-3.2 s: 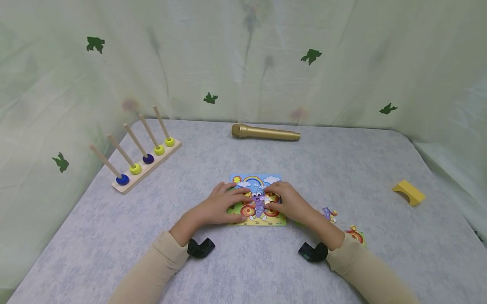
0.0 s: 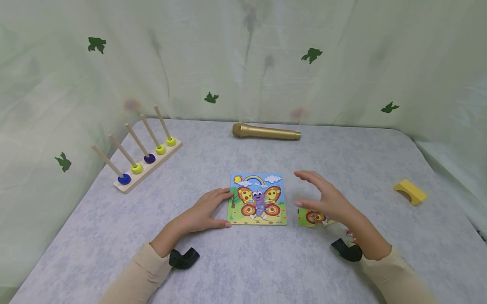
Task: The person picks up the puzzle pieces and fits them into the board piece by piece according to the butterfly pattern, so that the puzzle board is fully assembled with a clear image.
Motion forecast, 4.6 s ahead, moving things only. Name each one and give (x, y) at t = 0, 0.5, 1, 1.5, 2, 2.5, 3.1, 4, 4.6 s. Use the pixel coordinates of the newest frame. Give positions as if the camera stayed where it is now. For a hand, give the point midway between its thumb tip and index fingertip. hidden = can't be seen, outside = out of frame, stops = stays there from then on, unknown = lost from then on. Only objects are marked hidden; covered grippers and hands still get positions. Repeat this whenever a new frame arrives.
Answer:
green puzzle piece with orange wing: (309, 217) (309, 217) (310, 217) (298, 212) (259, 207) (244, 211) stops
right hand: (287, 189) (299, 208) (296, 215) (285, 212) (246, 207) (233, 212) (234, 208) (238, 206) (299, 199)

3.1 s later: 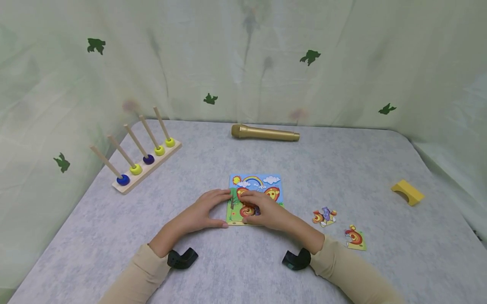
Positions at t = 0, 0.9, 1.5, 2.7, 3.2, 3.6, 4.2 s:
puzzle piece with purple butterfly body: (324, 216) (324, 216) (324, 216) (322, 217) (316, 212) (276, 209) (259, 212)
right hand: (233, 209) (237, 206) (298, 199) (312, 219) (303, 212) (267, 208) (247, 213)

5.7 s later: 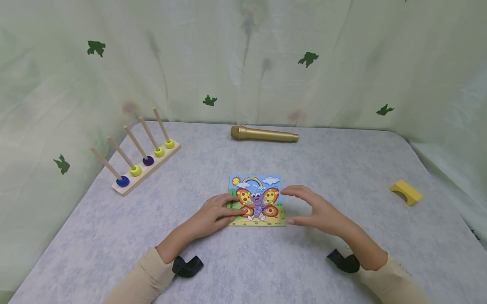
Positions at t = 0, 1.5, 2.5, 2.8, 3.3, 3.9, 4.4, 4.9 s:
corner puzzle piece with red-orange wing: hidden (354, 238) (308, 212) (281, 210) (272, 213) stops
left hand: (233, 215) (234, 220) (234, 219) (234, 219) (235, 219) (241, 220) (251, 225) (222, 201)
right hand: (277, 207) (341, 235) (297, 212) (271, 212) (259, 214) (260, 213) (263, 210) (267, 202)

